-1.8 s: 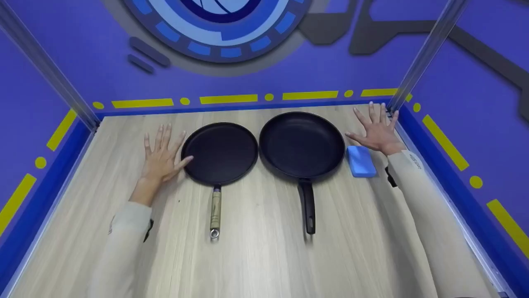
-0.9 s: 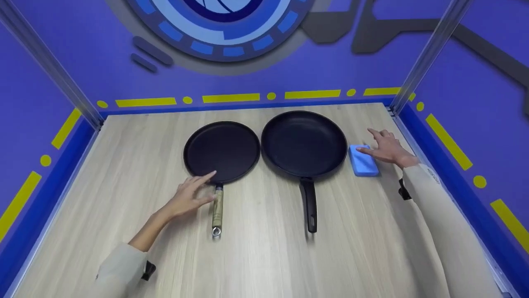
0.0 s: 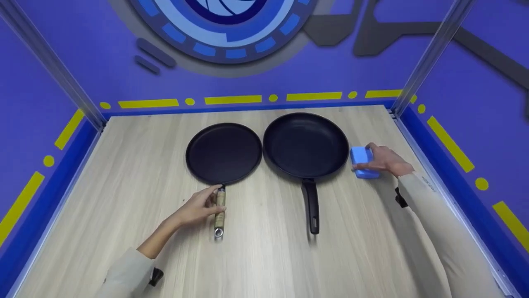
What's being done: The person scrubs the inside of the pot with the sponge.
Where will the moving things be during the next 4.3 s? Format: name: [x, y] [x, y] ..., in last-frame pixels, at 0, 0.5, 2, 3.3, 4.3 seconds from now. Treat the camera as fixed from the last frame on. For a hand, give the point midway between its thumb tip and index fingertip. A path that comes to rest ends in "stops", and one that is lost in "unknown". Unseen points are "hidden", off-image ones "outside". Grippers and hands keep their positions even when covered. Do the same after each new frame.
blue sponge: [365, 162] [364, 145] hidden [229, 169] [200, 151]
right hand: [363, 161] [367, 146] unknown

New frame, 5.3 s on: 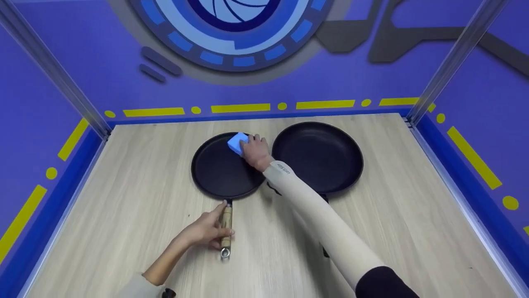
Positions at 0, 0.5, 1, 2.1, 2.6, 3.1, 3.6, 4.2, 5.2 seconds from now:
blue sponge: [241, 146] [247, 155] [239, 168] [234, 183] [246, 172] [246, 159] [243, 178] [238, 183] [237, 182]
right hand: [245, 152] [251, 162] [245, 177] [243, 186] [253, 170] [253, 157] [249, 177] [245, 182] [246, 183]

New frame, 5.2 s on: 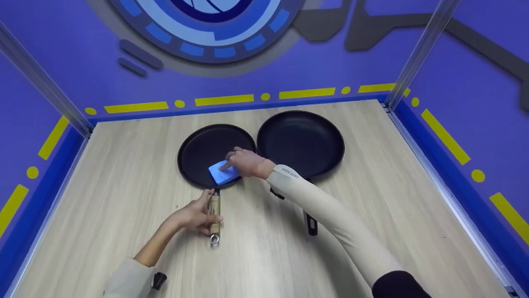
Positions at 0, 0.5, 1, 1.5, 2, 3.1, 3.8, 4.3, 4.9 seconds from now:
blue sponge: [224, 171] [223, 170] [219, 170] [209, 166] [221, 139] [201, 166] [212, 138] [205, 169] [224, 137]
right hand: [232, 172] [230, 173] [227, 175] [214, 173] [226, 149] [211, 167] [220, 146] [215, 170] [230, 142]

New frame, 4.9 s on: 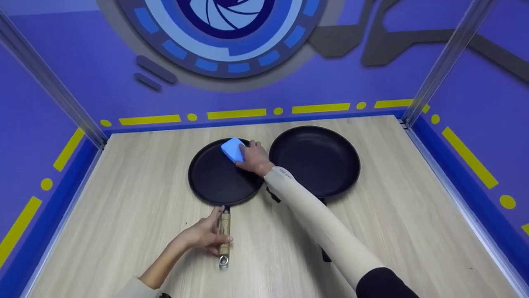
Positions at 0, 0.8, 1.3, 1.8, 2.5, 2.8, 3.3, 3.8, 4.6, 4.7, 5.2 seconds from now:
blue sponge: [236, 151] [217, 185] [221, 176] [240, 154] [221, 190] [231, 190] [245, 164] [245, 155] [243, 164] [252, 158] [292, 145]
left hand: [232, 225] [232, 225] [232, 226] [232, 225] [232, 225] [232, 225] [231, 225] [232, 226] [231, 225] [231, 224] [260, 218]
right hand: [241, 158] [223, 192] [228, 180] [246, 163] [230, 195] [240, 193] [251, 168] [253, 163] [254, 168] [261, 161] [298, 150]

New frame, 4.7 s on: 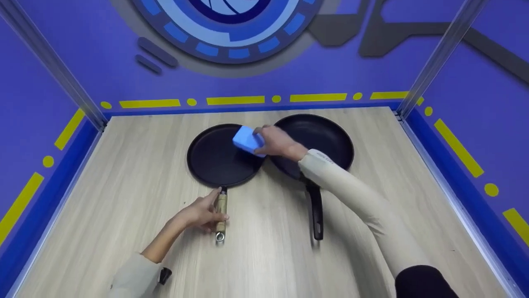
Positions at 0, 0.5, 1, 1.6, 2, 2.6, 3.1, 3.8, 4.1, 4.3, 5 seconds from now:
blue sponge: [249, 142] [289, 131] [301, 141] [297, 132] [308, 125] [336, 134] [346, 161] [305, 166] [287, 158] [282, 146] [304, 128]
left hand: [228, 204] [255, 199] [314, 201] [324, 201] stops
right hand: [258, 146] [294, 136] [306, 146] [301, 139] [311, 131] [339, 140] [346, 165] [307, 166] [290, 157] [283, 146] [306, 125]

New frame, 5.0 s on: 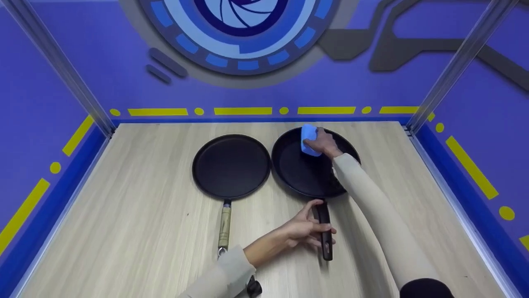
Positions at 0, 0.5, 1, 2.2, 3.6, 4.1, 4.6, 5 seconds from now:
blue sponge: [311, 141] [300, 152] [298, 173] [326, 150] [313, 149] [330, 155] [304, 157] [295, 165]
right hand: [313, 138] [300, 155] [298, 177] [328, 153] [315, 153] [329, 163] [306, 162] [298, 169]

